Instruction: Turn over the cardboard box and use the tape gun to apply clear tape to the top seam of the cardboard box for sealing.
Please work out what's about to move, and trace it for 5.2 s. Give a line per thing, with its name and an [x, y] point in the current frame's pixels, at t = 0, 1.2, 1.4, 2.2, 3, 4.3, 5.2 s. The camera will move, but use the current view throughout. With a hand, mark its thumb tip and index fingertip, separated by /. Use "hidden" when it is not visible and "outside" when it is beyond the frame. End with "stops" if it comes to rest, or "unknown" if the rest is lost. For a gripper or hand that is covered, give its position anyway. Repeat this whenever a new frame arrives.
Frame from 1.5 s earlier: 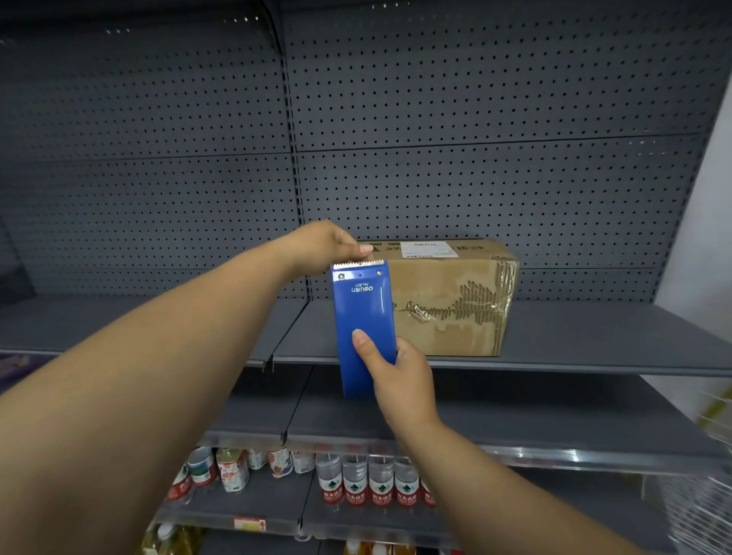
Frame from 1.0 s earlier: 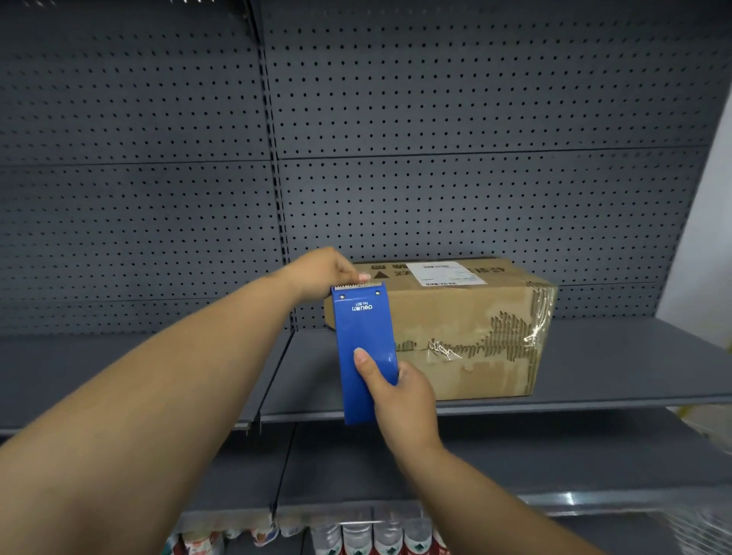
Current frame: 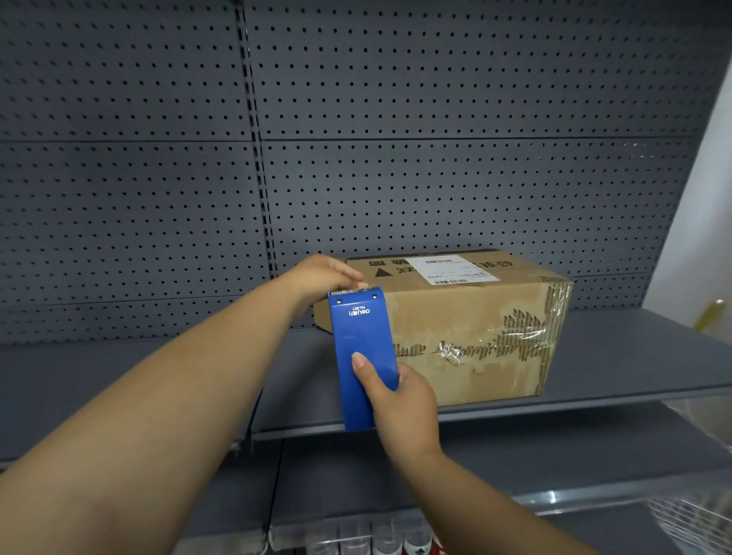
brown cardboard box: [448, 328] [452, 326] [450, 326] [451, 318] [448, 310] [460, 280] [458, 282]
blue tape gun: [365, 358] [368, 358] [369, 358] [381, 318] [378, 374] [402, 302] [389, 323]
left hand: [364, 287]/[365, 283] [362, 249]/[381, 292] [371, 285]/[383, 294] [343, 271]/[349, 283] [381, 273]/[388, 269] [403, 216]/[395, 225] [409, 226]/[388, 232]
right hand: [355, 355]/[359, 374] [360, 354]/[363, 375] [368, 346]/[373, 387] [383, 314]/[378, 336] [371, 376]/[372, 393] [398, 280]/[387, 302] [383, 306]/[377, 329]

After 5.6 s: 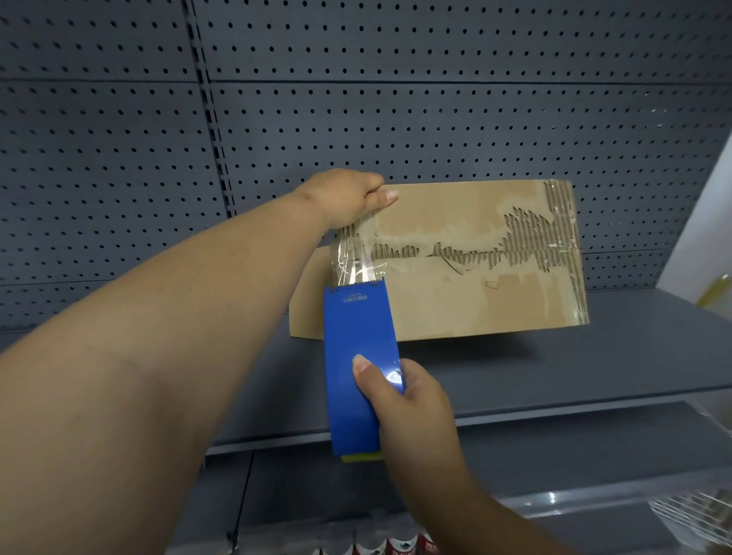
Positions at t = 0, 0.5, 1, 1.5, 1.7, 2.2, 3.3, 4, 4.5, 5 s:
brown cardboard box: [450, 260] [451, 260] [448, 260] [449, 261] [447, 276] [450, 263] [458, 255] [462, 258] stops
blue tape gun: [361, 368] [355, 374] [357, 385] [354, 389] [353, 403] [358, 386] [371, 346] [372, 432] [378, 405] [382, 400]
left hand: [393, 192]/[368, 201] [393, 187]/[370, 200] [392, 186]/[369, 199] [388, 188]/[386, 154] [378, 212]/[397, 182] [381, 244]/[381, 191] [402, 219]/[390, 179] [403, 220]/[390, 180] [407, 223]/[396, 209] [420, 279]/[426, 227]
right hand: [353, 355]/[351, 377] [344, 350]/[337, 375] [347, 363]/[331, 377] [345, 372]/[339, 387] [345, 384]/[341, 399] [346, 367]/[340, 390] [360, 331]/[349, 351] [357, 418]/[351, 436] [363, 362]/[364, 396] [360, 353]/[396, 365]

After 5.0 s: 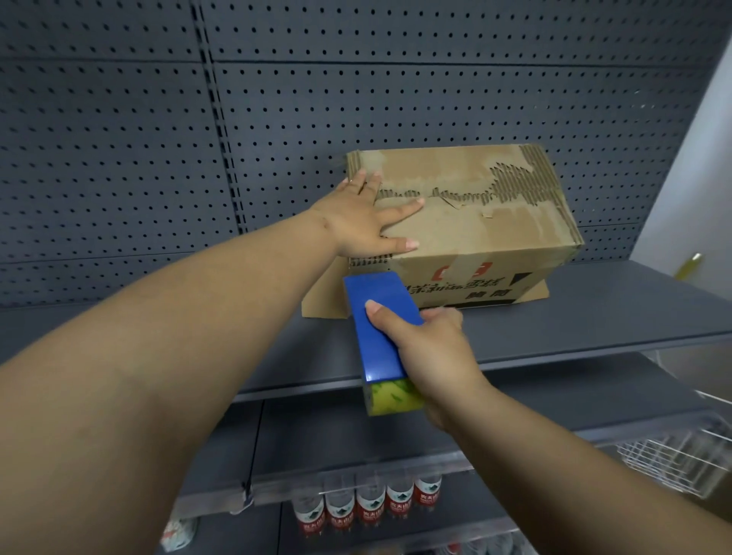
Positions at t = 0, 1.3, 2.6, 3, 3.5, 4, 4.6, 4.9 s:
brown cardboard box: [452, 227] [451, 227] [463, 230] [464, 225] [460, 229] [456, 234] [469, 222] [473, 219]
blue tape gun: [384, 339] [379, 349] [453, 135] [454, 142] [452, 141] [456, 144] stops
left hand: [415, 241]/[419, 196] [416, 251]/[420, 207] [373, 202]/[366, 170] [370, 155]/[348, 134] [371, 155]/[363, 155] [366, 146]/[352, 171] [363, 192]/[368, 180] [400, 239]/[394, 199]
right hand: [366, 296]/[395, 313] [348, 315]/[376, 316] [427, 158]/[459, 113] [417, 158]/[446, 112] [417, 156]/[443, 111] [418, 158]/[450, 114] [421, 159]/[456, 114] [422, 157]/[459, 112]

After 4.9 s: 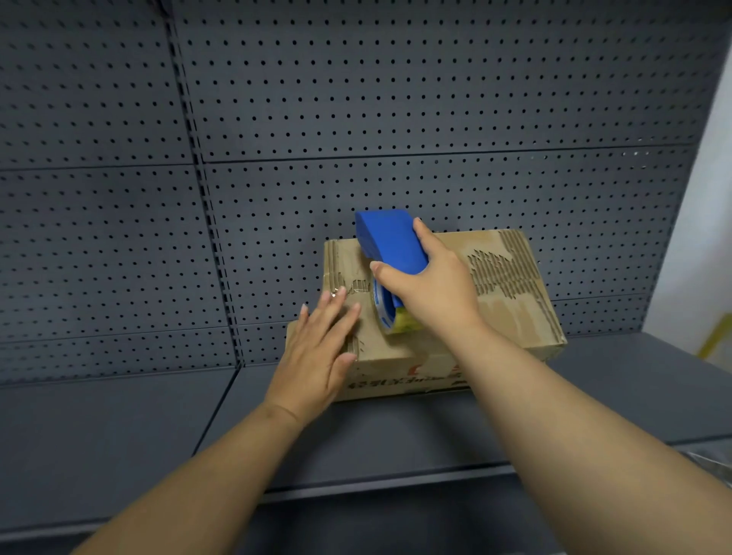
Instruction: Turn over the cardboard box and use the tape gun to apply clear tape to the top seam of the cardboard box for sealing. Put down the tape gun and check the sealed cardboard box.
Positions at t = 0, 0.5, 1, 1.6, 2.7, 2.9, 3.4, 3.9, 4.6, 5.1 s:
brown cardboard box: [435, 317] [433, 318] [439, 319] [429, 311] [429, 307] [426, 308] [426, 314] [440, 336] [390, 372] [391, 366]
blue tape gun: [392, 266] [383, 273] [415, 263] [642, 230] [589, 332] [585, 344] stops
left hand: [357, 341]/[356, 295] [377, 384]/[370, 323] [380, 348]/[373, 315] [465, 283]/[436, 268] [462, 267]/[429, 255] [433, 253]/[416, 252] [346, 227]/[330, 226] [320, 238]/[335, 254] [282, 308]/[280, 306] [295, 293]/[308, 318]
right hand: [375, 259]/[417, 212] [373, 261]/[415, 212] [380, 260]/[425, 205] [581, 230]/[625, 183] [562, 347]/[567, 325] [553, 307]/[569, 298] [504, 206]/[500, 229] [549, 228]/[531, 257] [511, 323]/[500, 330] [477, 270]/[472, 309]

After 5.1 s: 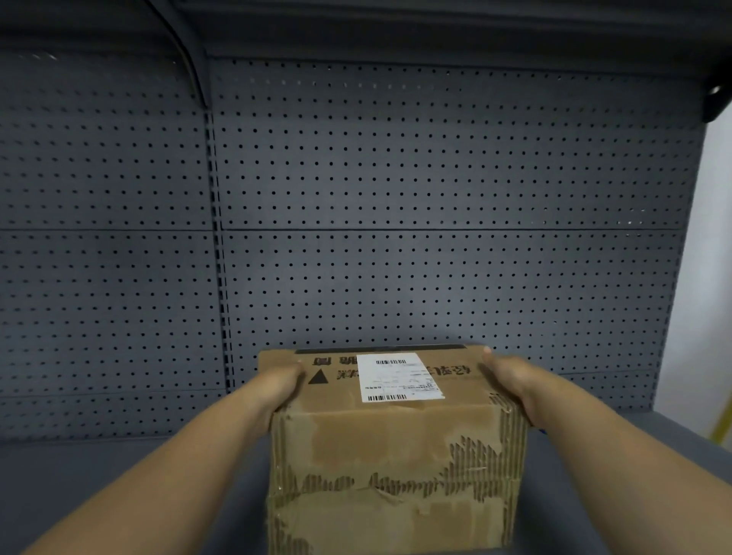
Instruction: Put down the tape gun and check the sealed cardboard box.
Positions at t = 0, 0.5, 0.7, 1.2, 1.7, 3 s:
brown cardboard box: [395, 446] [355, 385] [345, 403] [364, 436] [362, 441] [365, 443]
left hand: [299, 363]/[311, 389] [271, 393]/[240, 364] [270, 448]/[230, 397] [279, 464]/[250, 428] [274, 339]/[258, 314] [257, 343]/[242, 319]
right hand: [482, 346]/[478, 386] [474, 367]/[464, 356] [462, 399]/[457, 382] [503, 448]/[467, 471] [445, 322]/[466, 301] [476, 318]/[485, 314]

